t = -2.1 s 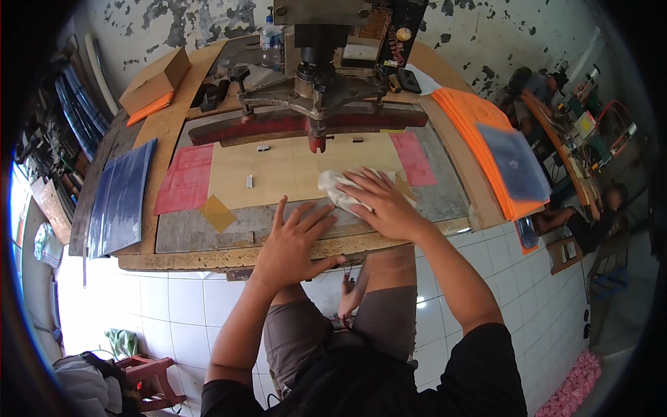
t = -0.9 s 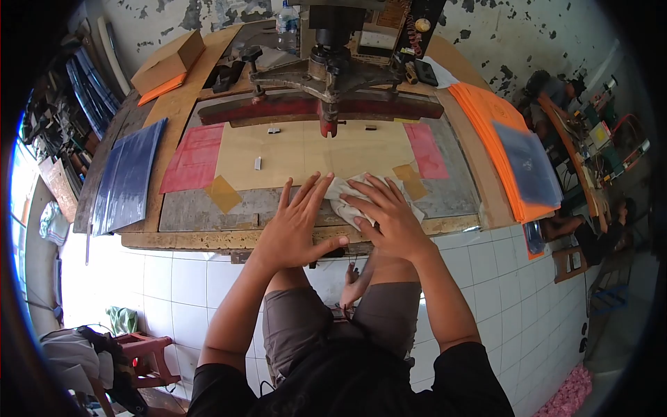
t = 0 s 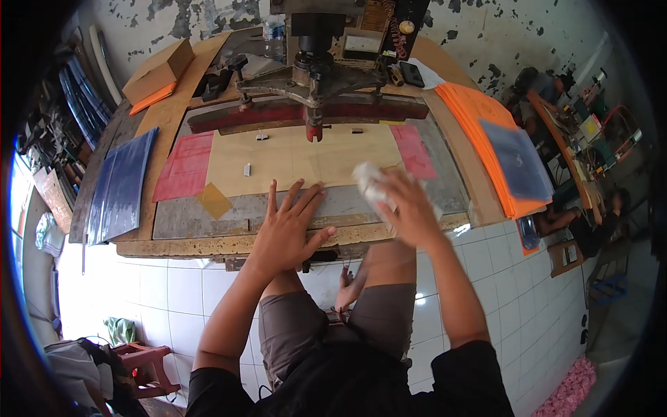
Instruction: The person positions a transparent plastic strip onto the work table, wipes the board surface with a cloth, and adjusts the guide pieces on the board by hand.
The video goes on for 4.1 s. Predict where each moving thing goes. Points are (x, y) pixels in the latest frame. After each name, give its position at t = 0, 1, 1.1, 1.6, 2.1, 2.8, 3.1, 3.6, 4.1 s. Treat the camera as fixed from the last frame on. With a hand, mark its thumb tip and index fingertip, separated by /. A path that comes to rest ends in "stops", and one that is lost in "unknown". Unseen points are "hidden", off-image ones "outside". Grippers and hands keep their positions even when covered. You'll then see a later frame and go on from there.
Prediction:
white cloth: (375, 188) (407, 211) (409, 209) (401, 187) (347, 233) (358, 230) (458, 199) (483, 192) (483, 192)
transparent plastic sheet: (349, 224) (349, 222) (349, 223) (346, 217) (341, 216) (346, 216) (348, 220) (344, 229) (351, 241)
left hand: (332, 231)/(321, 192) (331, 227)/(319, 189) (331, 224)/(320, 186) (330, 203)/(324, 174) (324, 205)/(329, 187) (326, 204)/(331, 187) (328, 209)/(332, 188) (330, 227)/(327, 201) (290, 265)/(240, 183)
right hand: (380, 205)/(375, 182) (398, 226)/(399, 201) (403, 218)/(407, 193) (391, 195)/(397, 170) (341, 257)/(334, 230) (353, 253)/(351, 224) (460, 211)/(464, 197) (387, 261)/(385, 237) (469, 246)/(453, 237)

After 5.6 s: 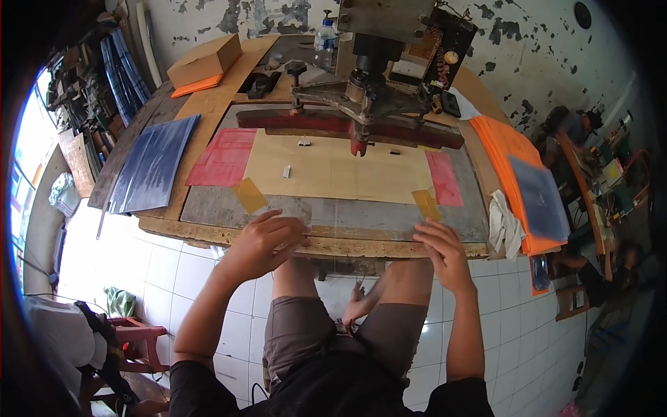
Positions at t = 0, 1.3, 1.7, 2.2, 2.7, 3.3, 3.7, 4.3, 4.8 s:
transparent plastic sheet: (349, 238) (336, 222) stops
left hand: (294, 246)/(301, 239) (289, 184)/(293, 178) (289, 183)/(294, 174) (291, 185)/(296, 176) stops
right hand: (427, 244)/(416, 236) (411, 205)/(409, 185) (409, 206)/(408, 185) stops

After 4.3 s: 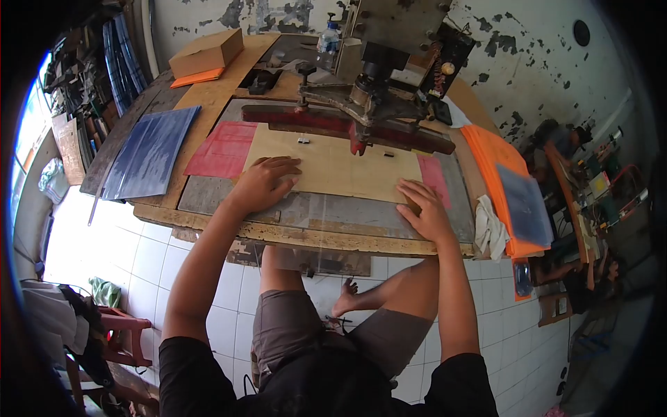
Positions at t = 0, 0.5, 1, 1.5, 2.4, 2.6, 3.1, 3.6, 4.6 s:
left hand: (291, 182)/(297, 172) (292, 182)/(297, 173) (293, 182)/(297, 172) (294, 182)/(299, 172) (256, 235)/(258, 214) (260, 252)/(246, 230) (266, 244)/(245, 232) stops
right hand: (399, 208)/(400, 187) (399, 209)/(400, 189) (399, 208)/(400, 188) (400, 208)/(401, 187) (408, 217)/(410, 203) (410, 216)/(412, 203) (430, 210)/(430, 206) (434, 211)/(433, 211) unknown

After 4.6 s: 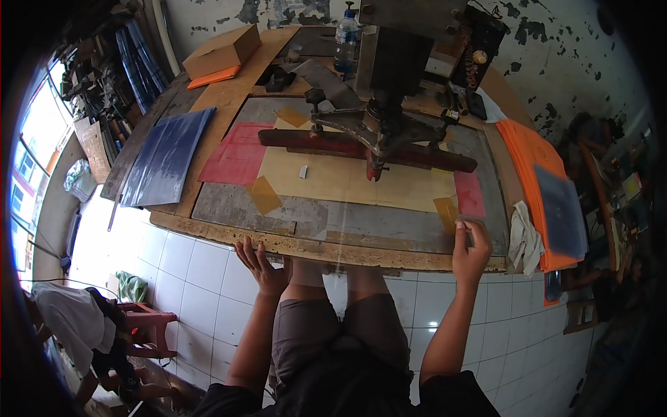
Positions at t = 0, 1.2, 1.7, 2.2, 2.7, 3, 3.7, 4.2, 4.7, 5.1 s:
left hand: (287, 251)/(261, 242) (286, 252)/(260, 242) (287, 252)/(259, 241) (285, 252)/(261, 242) (263, 257)/(258, 243) (286, 185)/(285, 167) (310, 158)/(313, 142) (310, 158)/(311, 145) (311, 170)/(318, 154) (328, 184)/(338, 160)

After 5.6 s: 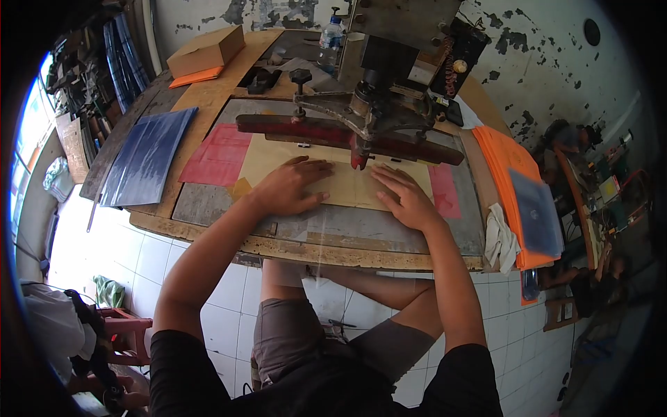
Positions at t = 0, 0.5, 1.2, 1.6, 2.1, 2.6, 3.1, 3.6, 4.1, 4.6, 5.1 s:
left hand: (323, 196)/(329, 172) (316, 182)/(316, 169) (299, 169)/(299, 161) (307, 185)/(310, 176) (308, 183)/(311, 170) (309, 181)/(310, 173) (307, 175)/(307, 168) (299, 161)/(299, 160) (268, 204)/(267, 199) (260, 257)/(238, 241) (262, 250)/(235, 241)
right hand: (379, 195)/(375, 177) (400, 184)/(397, 177) (407, 184)/(405, 178) (401, 189)/(401, 187) (403, 187)/(401, 182) (402, 186)/(402, 182) (411, 178)/(414, 181) (423, 171)/(429, 182) (420, 220)/(423, 220) (424, 272)/(436, 250) (424, 273)/(434, 252)

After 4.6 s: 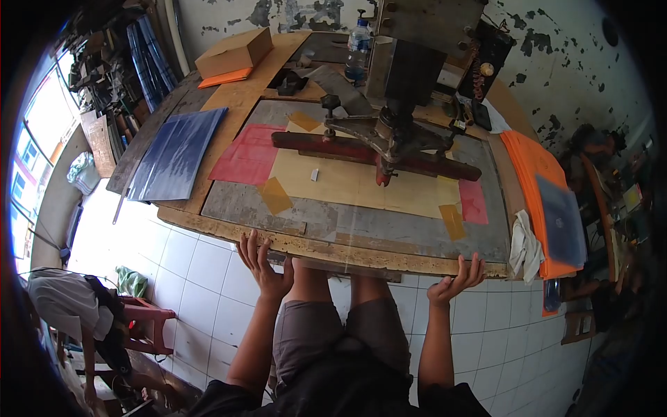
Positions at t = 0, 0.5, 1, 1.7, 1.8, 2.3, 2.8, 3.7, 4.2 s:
transparent plastic sheet: (354, 218) (354, 218) (354, 218) (354, 218) (354, 218) (354, 218) (354, 218) (353, 232) (351, 240)

